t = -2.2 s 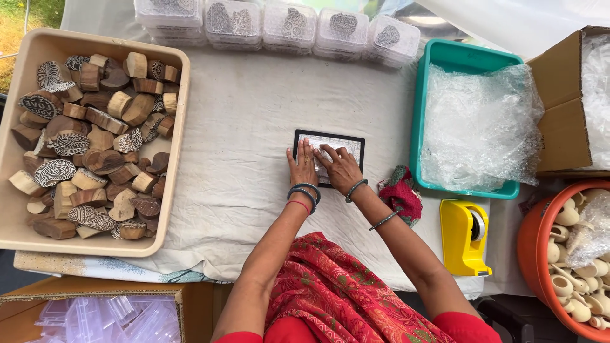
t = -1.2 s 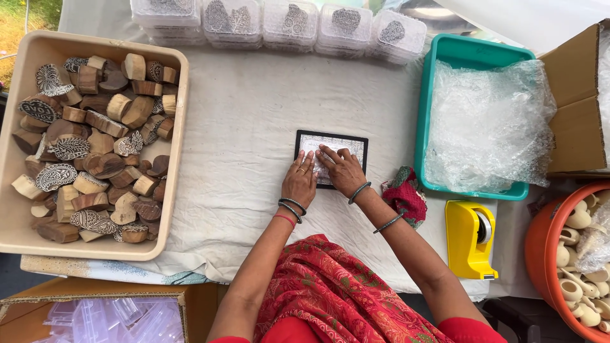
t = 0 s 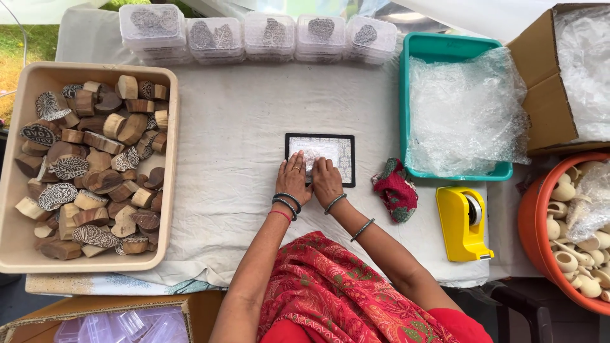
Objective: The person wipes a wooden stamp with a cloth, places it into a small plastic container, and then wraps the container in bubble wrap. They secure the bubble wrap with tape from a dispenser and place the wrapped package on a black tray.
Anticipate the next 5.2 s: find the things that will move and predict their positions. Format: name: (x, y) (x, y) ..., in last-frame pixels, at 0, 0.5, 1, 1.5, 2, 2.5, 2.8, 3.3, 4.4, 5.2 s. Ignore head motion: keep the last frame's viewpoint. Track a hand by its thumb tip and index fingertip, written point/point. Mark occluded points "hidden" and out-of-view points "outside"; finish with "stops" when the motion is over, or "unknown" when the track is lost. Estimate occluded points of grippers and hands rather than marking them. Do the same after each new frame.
strip of clear tape: hidden hidden hidden (486, 240) (488, 267) (419, 225) (378, 200) (308, 157) hidden hidden
left hand: (312, 183)/(302, 157) (302, 182)/(305, 156) (299, 160)/(307, 153) (299, 158)/(310, 146) (301, 163)/(312, 133) (320, 174)/(312, 155) (321, 182)/(313, 159) (310, 181)/(311, 161) (314, 182)/(312, 156) (304, 167)/(306, 166)
right hand: (318, 174)/(317, 159) (326, 218)/(323, 204) (501, 238)/(503, 236) (490, 236)/(489, 240) (486, 263)/(485, 267) (484, 283)/(488, 290) (431, 211)/(431, 212) (308, 153)/(311, 152) (343, 162)/(349, 160) (327, 170)/(328, 158)

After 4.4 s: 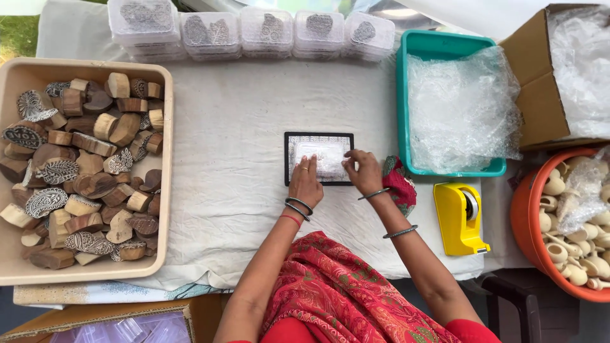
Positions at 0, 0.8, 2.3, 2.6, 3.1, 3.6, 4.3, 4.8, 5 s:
strip of clear tape: hidden hidden hidden (483, 240) (483, 253) (476, 251) (311, 162) stops
left hand: (314, 181)/(312, 154) (303, 166)/(305, 165) (304, 159)/(302, 132) (301, 156)/(294, 156) (298, 156)/(294, 156) (306, 167)/(303, 160) (307, 171)/(302, 163) (305, 171)/(302, 163) (307, 173)/(304, 167)
right hand: (343, 160)/(349, 158) (327, 168)/(328, 157) (480, 233)/(480, 233) (487, 236)/(487, 237) (481, 254)/(479, 261) (473, 251)/(476, 256) (313, 163)/(320, 162) (317, 164)/(323, 160) (319, 162)/(320, 160)

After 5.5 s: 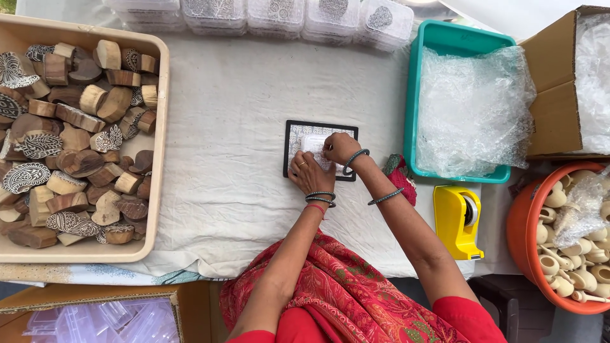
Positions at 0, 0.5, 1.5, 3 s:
left hand: (334, 161)/(311, 155) (325, 157)/(310, 154) (324, 161)/(313, 153) (312, 150)/(308, 127)
right hand: (325, 155)/(326, 152) (325, 156)/(330, 153) (338, 158)/(356, 160) (331, 161)/(347, 134)

